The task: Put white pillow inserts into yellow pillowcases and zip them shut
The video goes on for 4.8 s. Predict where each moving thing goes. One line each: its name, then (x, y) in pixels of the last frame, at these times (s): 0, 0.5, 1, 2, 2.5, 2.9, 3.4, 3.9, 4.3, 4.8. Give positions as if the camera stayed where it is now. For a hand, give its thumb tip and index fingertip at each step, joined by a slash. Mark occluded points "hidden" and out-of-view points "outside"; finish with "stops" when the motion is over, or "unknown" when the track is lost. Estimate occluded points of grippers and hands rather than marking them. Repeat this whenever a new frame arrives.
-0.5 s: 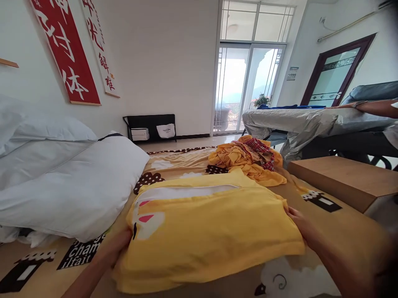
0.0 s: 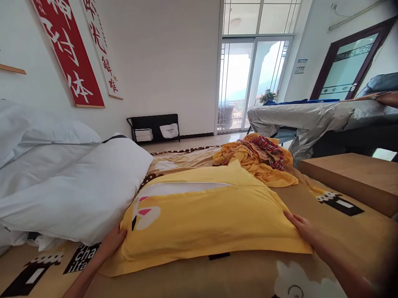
yellow pillowcase with cartoon print: (208, 218) (207, 210) (214, 219) (214, 221) (215, 225) (216, 217) (209, 227) (215, 221) (204, 203) (203, 220)
white pillow insert: (183, 188) (178, 186) (188, 190) (190, 194) (188, 195) (209, 192) (166, 198) (183, 192) (181, 168) (187, 191)
left hand: (125, 230)/(129, 223) (128, 232)/(124, 235) (127, 239)/(129, 245) (125, 232)/(131, 238) (131, 242)/(128, 245) unknown
right hand: (283, 213)/(285, 222) (269, 184)/(273, 194) (284, 196)/(290, 205) (138, 217)/(154, 213) (142, 225)/(152, 215) (152, 198)/(172, 202) (177, 194)/(177, 198) (195, 206)/(191, 196) (209, 172)/(208, 175) (225, 191)/(225, 193)

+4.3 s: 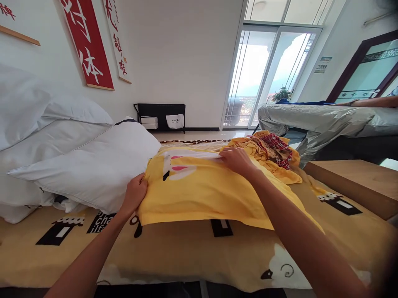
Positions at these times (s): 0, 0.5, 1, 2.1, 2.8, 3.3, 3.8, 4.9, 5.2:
yellow pillowcase with cartoon print: (215, 188) (210, 204) (209, 206) (211, 193) (203, 199) (202, 194) (203, 194) (204, 204) (202, 219)
white pillow insert: (196, 155) (198, 177) (204, 176) hidden (182, 177) (194, 158) hidden hidden (162, 194)
left hand: (144, 184)/(146, 186) (141, 205)/(141, 202) (175, 181)/(166, 186) (156, 158)/(146, 172) (147, 177)/(150, 174) (149, 150)/(143, 159) (142, 156)/(140, 163) (144, 154)/(142, 163) (142, 188)/(142, 196)
right hand: (221, 161)/(219, 164) (233, 180)/(232, 183) (243, 182)/(250, 185) (245, 160)/(247, 170) (233, 178)/(240, 178) (240, 169)/(254, 176) (231, 167)/(241, 176) (241, 171)/(250, 177) (238, 201)/(242, 205)

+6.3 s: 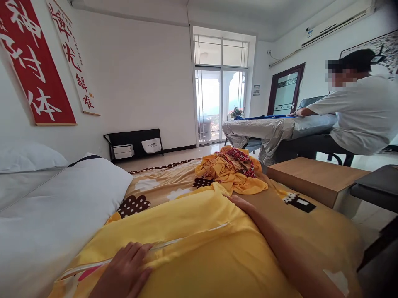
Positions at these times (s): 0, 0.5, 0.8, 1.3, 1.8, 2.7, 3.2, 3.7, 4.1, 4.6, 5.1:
yellow pillowcase with cartoon print: (177, 252) (182, 246) (190, 242) (187, 245) (195, 242) (191, 238) (187, 239) (186, 241) (184, 252) (181, 262) (179, 282)
white pillow insert: (165, 244) (185, 270) (202, 291) hidden hidden (212, 289) (220, 287) (191, 279) (172, 274) (166, 250) (136, 258)
right hand: (223, 191)/(230, 202) (264, 195)/(271, 209) (255, 190)/(250, 189) (239, 173)/(244, 181) (248, 171)/(245, 178) (243, 173)/(248, 183) (226, 157)/(231, 164) (223, 168)/(225, 175) (215, 202)/(211, 187) (217, 207)/(208, 205) (216, 198)/(204, 191)

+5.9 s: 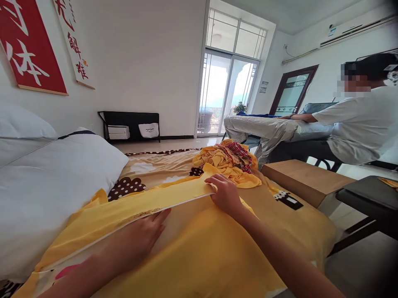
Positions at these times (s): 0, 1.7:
yellow pillowcase with cartoon print: (183, 248) (182, 257)
white pillow insert: (174, 219) (154, 232)
left hand: (164, 226)/(174, 209) (215, 196)/(211, 187)
right hand: (217, 193)/(205, 184) (208, 177)/(204, 176)

